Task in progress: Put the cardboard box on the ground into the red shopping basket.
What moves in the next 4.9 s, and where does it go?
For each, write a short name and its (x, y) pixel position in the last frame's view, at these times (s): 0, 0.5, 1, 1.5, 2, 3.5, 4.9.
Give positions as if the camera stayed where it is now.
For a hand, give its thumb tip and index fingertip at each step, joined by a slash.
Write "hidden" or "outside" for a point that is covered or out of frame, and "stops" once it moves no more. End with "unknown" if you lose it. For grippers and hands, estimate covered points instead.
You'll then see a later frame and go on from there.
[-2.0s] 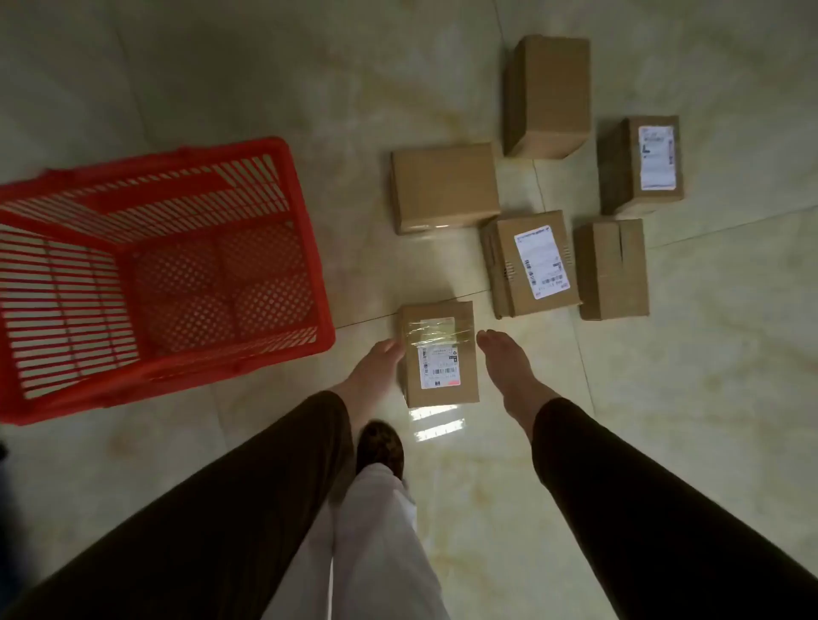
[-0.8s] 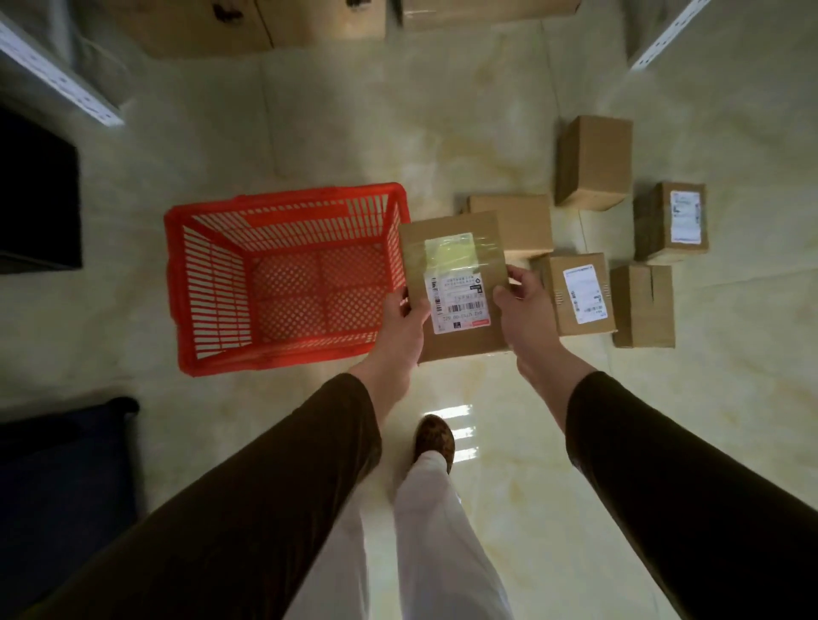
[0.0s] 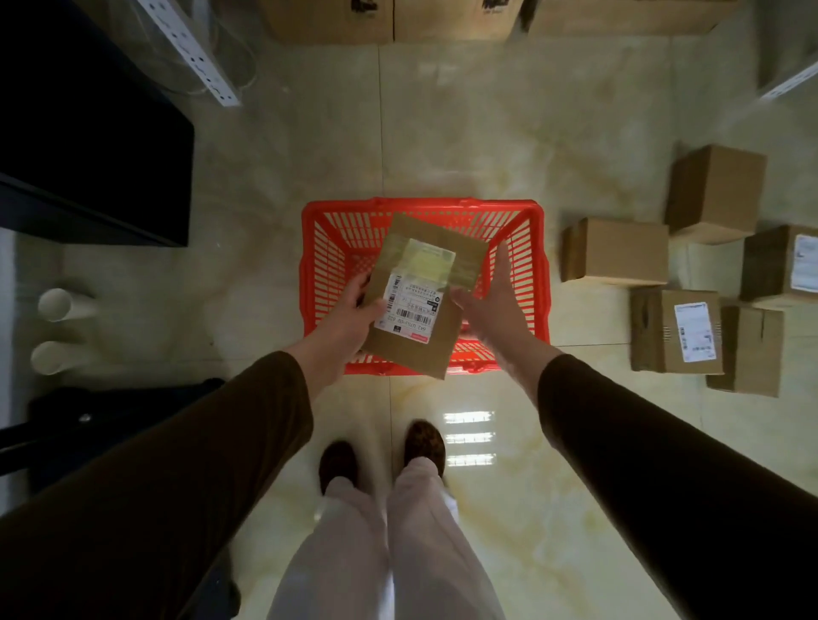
labeled cardboard box with yellowish tape: (422, 295) (394, 278) (398, 287) (381, 286) (374, 287) stops
left hand: (382, 300)/(376, 271) (362, 263)/(349, 240) (377, 270)/(383, 236) (371, 274)/(379, 242) (358, 271)/(363, 239) (570, 348)/(555, 319) (623, 254)/(588, 242)
right hand: (447, 289)/(492, 236) (432, 290)/(448, 285) (408, 322)/(450, 306) (406, 316)/(406, 326) (398, 328)/(396, 329) (672, 353)/(666, 340) (688, 255)/(685, 249)

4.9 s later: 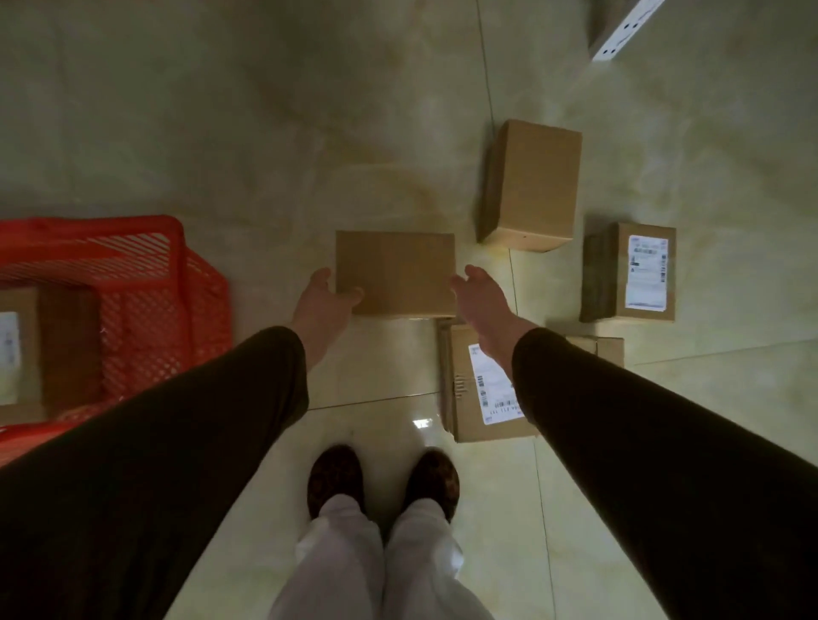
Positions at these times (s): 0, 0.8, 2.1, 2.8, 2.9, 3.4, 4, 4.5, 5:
plain cardboard box: (395, 274) (360, 243) outside (74, 344) (82, 345) (89, 342) stops
left hand: (359, 285)/(326, 267) (300, 289)/(254, 250) outside (3, 332)/(11, 283) (13, 331)/(23, 282) (34, 340)/(28, 265) outside (127, 473)/(144, 401) (425, 514)/(417, 440)
right hand: (453, 280)/(465, 268) (437, 257)/(454, 234) outside/(50, 378) (85, 402)/(141, 395) (86, 397)/(150, 396) (77, 398)/(118, 398) outside/(22, 414) (280, 556)/(331, 501) (561, 556)/(577, 509)

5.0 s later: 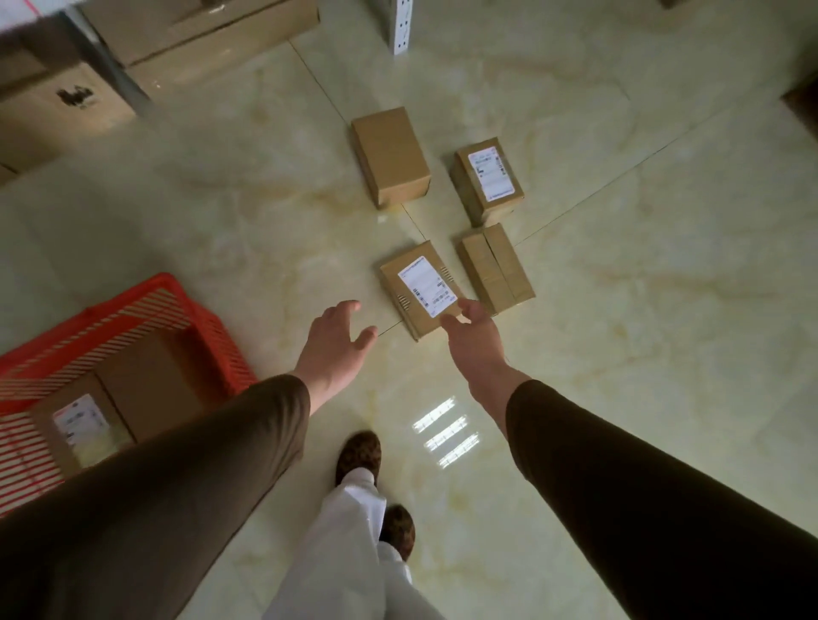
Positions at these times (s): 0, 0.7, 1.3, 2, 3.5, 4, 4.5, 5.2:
narrow cardboard box with center seam: (496, 268) (496, 268) (496, 268) (501, 256) (185, 395) (98, 412) (156, 370) (188, 359)
left hand: (371, 325)/(358, 302) (524, 268)/(497, 260) (504, 247)/(479, 255) (499, 246)/(477, 250) (136, 413)/(129, 414) (62, 418)/(77, 420) (148, 386)/(135, 378) (200, 382)/(170, 357)
right hand: (447, 314)/(456, 297) (570, 258)/(569, 247) (523, 243)/(526, 233) (518, 236)/(514, 231) (181, 389)/(213, 342) (28, 431)/(119, 370) (170, 368)/(176, 346) (188, 359)/(198, 347)

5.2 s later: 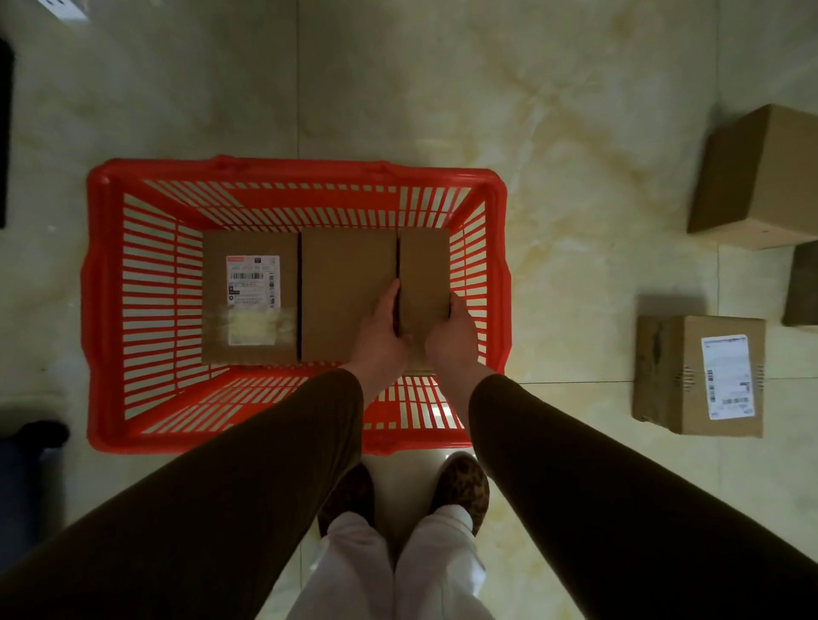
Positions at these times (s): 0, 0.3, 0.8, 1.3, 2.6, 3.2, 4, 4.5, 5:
cardboard box with large white label: (706, 375) (706, 375) (706, 375) (706, 375) (706, 375) (715, 374) outside (609, 473) (388, 470)
left hand: (422, 334)/(401, 278) (409, 332)/(396, 278) (421, 330)/(417, 281) (610, 392)/(575, 321) outside/(797, 391) (722, 383)/(694, 371) outside/(802, 392) (572, 579)/(510, 500) (295, 525)/(282, 466)
right hand: (435, 301)/(441, 288) (442, 300)/(445, 292) (480, 310)/(448, 315) (795, 421)/(722, 395) outside (786, 383)/(762, 375) outside (742, 529)/(723, 459) (454, 469)/(515, 320)

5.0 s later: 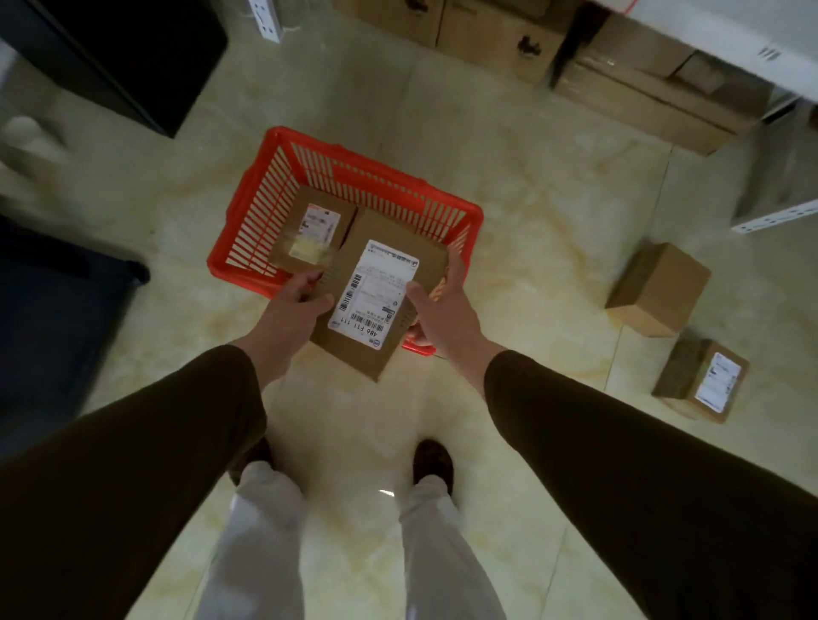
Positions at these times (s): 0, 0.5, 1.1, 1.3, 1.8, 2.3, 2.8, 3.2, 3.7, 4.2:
cardboard box with large white label: (377, 294) (321, 241) (321, 226) (317, 226) (321, 228) (302, 210) stops
left hand: (330, 298)/(334, 274) (269, 237)/(252, 214) (289, 207)/(284, 180) (290, 202)/(293, 162) (298, 200)/(315, 169) (295, 189)/(318, 155) (287, 196)/(317, 156) (303, 202)/(321, 153) (410, 267)/(419, 221) (557, 374)/(551, 327)
right hand: (408, 282)/(451, 240) (351, 254)/(382, 240) (342, 248)/(354, 256) (311, 254)/(367, 247) (314, 248)/(357, 248) (289, 247)/(312, 253) (286, 246)/(303, 258) (338, 231)/(373, 241) (473, 304)/(499, 317) (642, 408)/(644, 411)

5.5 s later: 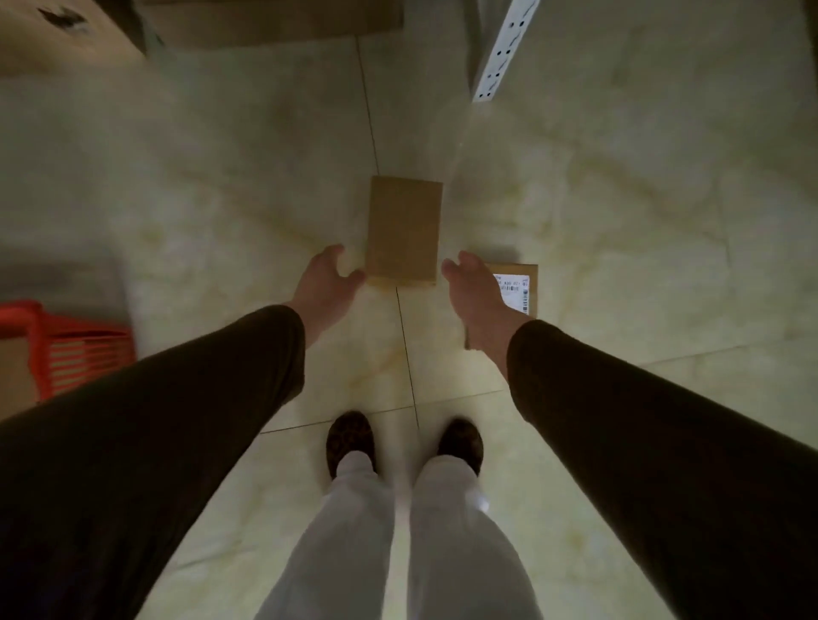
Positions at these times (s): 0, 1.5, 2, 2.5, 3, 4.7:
tall plain cardboard box: (404, 231) (266, 265) (40, 402) outside outside outside
left hand: (365, 265)/(340, 242) (198, 340)/(171, 304) outside outside outside outside
right hand: (448, 261)/(456, 254) (291, 338)/(313, 310) (22, 503)/(53, 439) outside outside outside

